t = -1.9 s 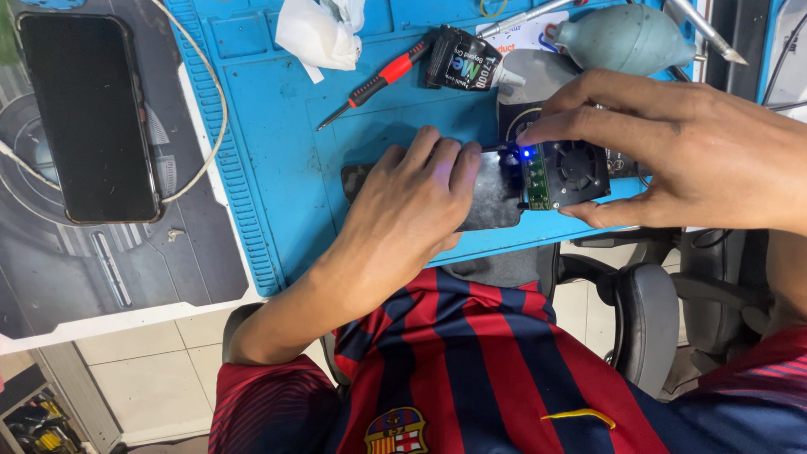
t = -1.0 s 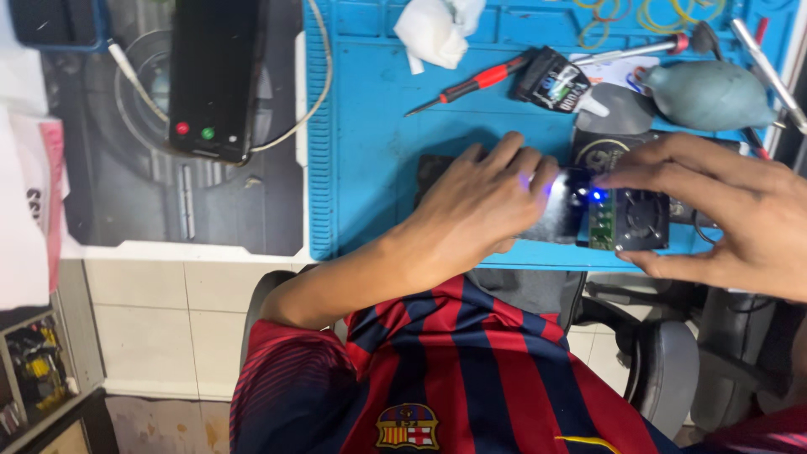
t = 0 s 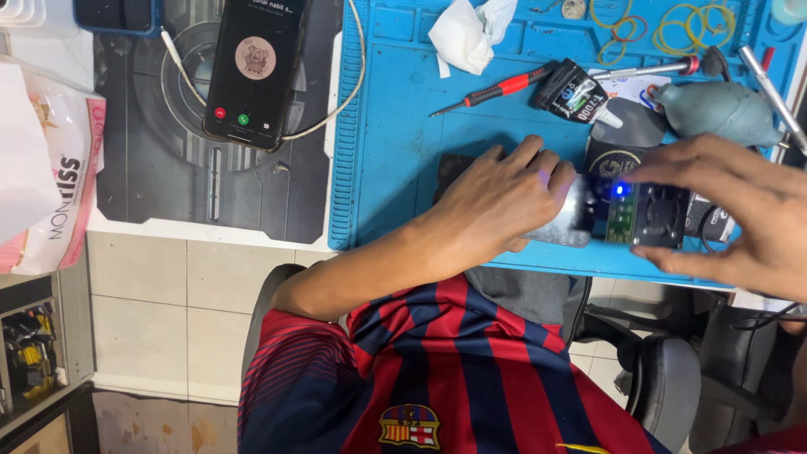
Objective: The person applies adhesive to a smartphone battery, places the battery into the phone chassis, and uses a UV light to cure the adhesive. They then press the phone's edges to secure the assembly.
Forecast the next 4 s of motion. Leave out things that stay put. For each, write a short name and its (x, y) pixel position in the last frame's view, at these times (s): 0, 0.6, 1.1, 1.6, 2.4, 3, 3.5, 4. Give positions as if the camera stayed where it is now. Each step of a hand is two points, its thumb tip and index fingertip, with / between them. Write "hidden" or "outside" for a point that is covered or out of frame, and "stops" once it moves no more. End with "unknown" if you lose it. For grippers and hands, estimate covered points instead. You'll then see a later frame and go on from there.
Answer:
UV lamp with fan and green circuit board: (647, 214) (641, 226) (635, 241) (643, 217) (654, 200) (670, 204) (660, 209) (638, 210)
right hand: (650, 255)/(634, 176) (644, 265)/(629, 184) (643, 276)/(620, 196) (643, 260)/(630, 187) (645, 254)/(623, 191) (668, 249)/(669, 160) (651, 249)/(659, 169) (637, 251)/(646, 171)

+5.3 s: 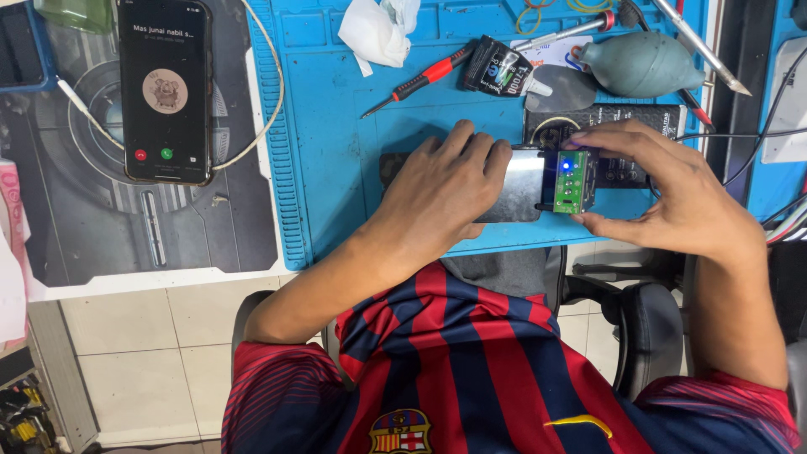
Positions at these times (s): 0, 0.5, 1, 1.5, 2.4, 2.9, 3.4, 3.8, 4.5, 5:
black smartphone in a case: (165, 90) (165, 90) (165, 90) (165, 90) (165, 90) (160, 113) (154, 136) (150, 154) (80, 211) (71, 184)
left hand: (473, 225)/(489, 159) (472, 222)/(491, 156) (473, 224)/(493, 154) (474, 225)/(493, 158) (464, 215)/(488, 155) (471, 188)/(491, 161) (472, 201)/(492, 167) (475, 206)/(490, 182) (519, 173)/(517, 157) (475, 224)/(504, 157)
right hand: (585, 223)/(584, 142) (588, 228)/(594, 143) (577, 223)/(579, 141) (573, 224)/(572, 136) (241, 109)/(180, 77) unknown

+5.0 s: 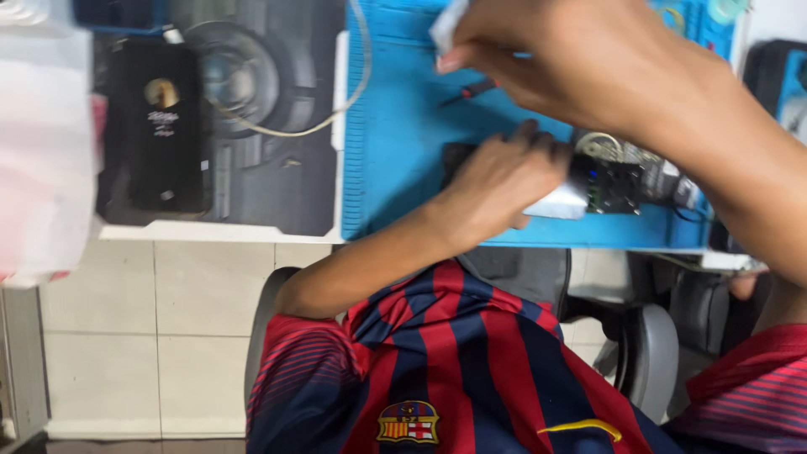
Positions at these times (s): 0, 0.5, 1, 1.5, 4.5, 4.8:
black smartphone with loose screen: (517, 180) (504, 176) (506, 176) (505, 175) (515, 180) (561, 166)
UV lamp with fan and green circuit board: (613, 188) (601, 183) (622, 170) (620, 175) (666, 104) hidden
left hand: (512, 216)/(549, 155) (512, 218)/(539, 146) (508, 217)/(537, 141) (507, 216)/(538, 140) (515, 220)/(547, 144) (542, 206)/(576, 123)
right hand: (471, 63)/(472, 55) (600, 220)/(615, 138) (619, 209)/(647, 118) (627, 212)/(648, 123) (677, 110)/(729, 82) (639, 190)/(658, 159)

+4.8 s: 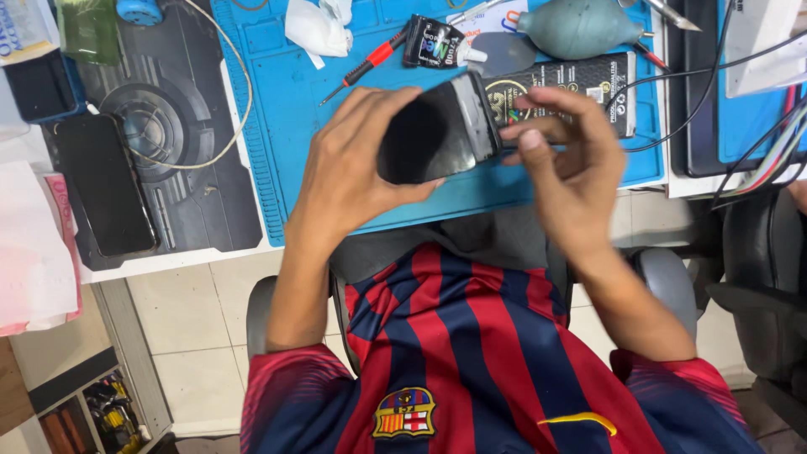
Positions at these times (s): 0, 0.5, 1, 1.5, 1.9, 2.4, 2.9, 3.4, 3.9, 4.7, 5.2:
black smartphone with loose screen: (429, 135) (383, 111) (401, 120) (388, 126) (386, 129) (370, 143) (383, 144) (389, 151) (336, 163) (293, 166) (271, 143)
left hand: (434, 178)/(414, 89) (436, 141)/(334, 123) (414, 152)/(347, 138) (450, 157)/(350, 140) (416, 141)/(332, 145) (376, 225)/(365, 81) (390, 207)/(364, 59) (396, 221)/(349, 79) (379, 249)/(298, 87) (270, 242)/(232, 137) (235, 210)/(247, 100)
right hand: (525, 136)/(542, 95) (414, 192)/(459, 154) (330, 181)/(465, 120) (330, 139)/(421, 87) (339, 143)/(413, 82) (351, 185)/(361, 76) (374, 204)/(335, 74) (387, 214)/(401, 93) (358, 233)/(364, 107) (310, 250)/(305, 121) (266, 217)/(256, 95)

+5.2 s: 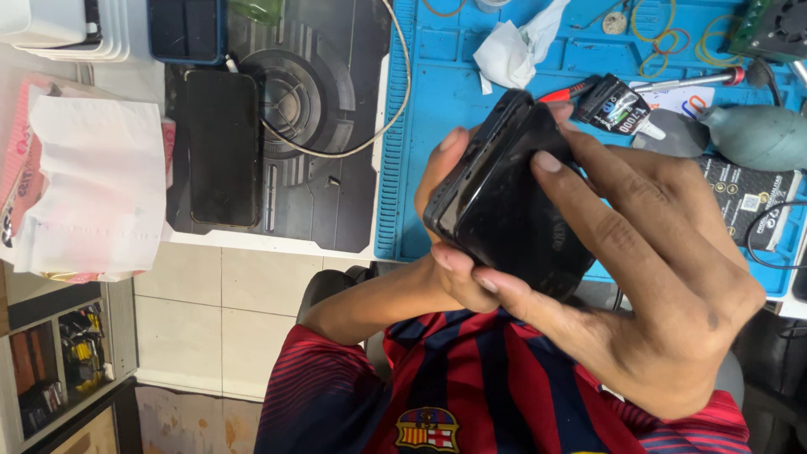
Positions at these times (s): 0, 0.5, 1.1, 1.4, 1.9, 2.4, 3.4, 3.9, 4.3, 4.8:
black smartphone with loose screen: (513, 198) (487, 170) (483, 166) (481, 164) (484, 166) (493, 168) (508, 179) (539, 200) (557, 211) (558, 205)
left hand: (435, 248)/(467, 126) (413, 226)/(436, 90) (406, 222)/(439, 88) (405, 220)/(433, 98) (411, 216)/(444, 105) (415, 222)/(450, 108) (434, 224)/(481, 124) (463, 240)/(510, 153) (479, 243)/(529, 163) (484, 238)/(545, 147)
right hand: (477, 271)/(553, 160) (459, 242)/(517, 128) (450, 246)/(515, 128) (447, 245)/(510, 128) (447, 252)/(501, 136) (456, 253)/(501, 145) (471, 252)/(515, 154) (497, 261)/(540, 181) (507, 267)/(557, 191) (503, 251)/(559, 182)

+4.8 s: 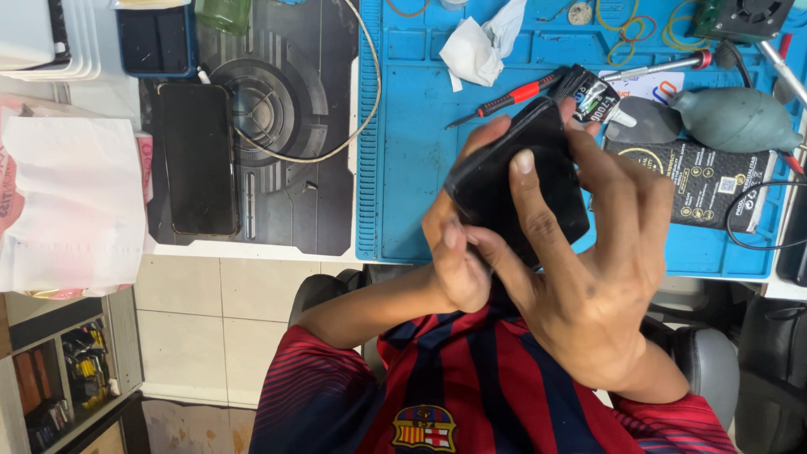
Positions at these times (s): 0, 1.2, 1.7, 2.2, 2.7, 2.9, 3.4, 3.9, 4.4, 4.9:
black smartphone with loose screen: (518, 185) (585, 282) (578, 271) (659, 150) (625, 214) (603, 214) (593, 218) (590, 215) (595, 223) (581, 203)
left hand: (446, 221)/(503, 129) (566, 219)/(569, 196) (568, 186)/(571, 188) (597, 166)/(614, 103) (576, 185)/(584, 151) (585, 208)/(590, 182) (582, 214)/(574, 186) (570, 196)/(577, 178) (572, 205)/(576, 183) (546, 194)/(574, 140)
right hand: (472, 235)/(515, 161) (630, 234)/(649, 205) (650, 216)/(645, 192) outside (640, 236)/(686, 185) (644, 232)/(690, 185) (613, 211)/(642, 191) (633, 197)/(643, 180) (621, 203)/(654, 190) (617, 189)/(672, 153)

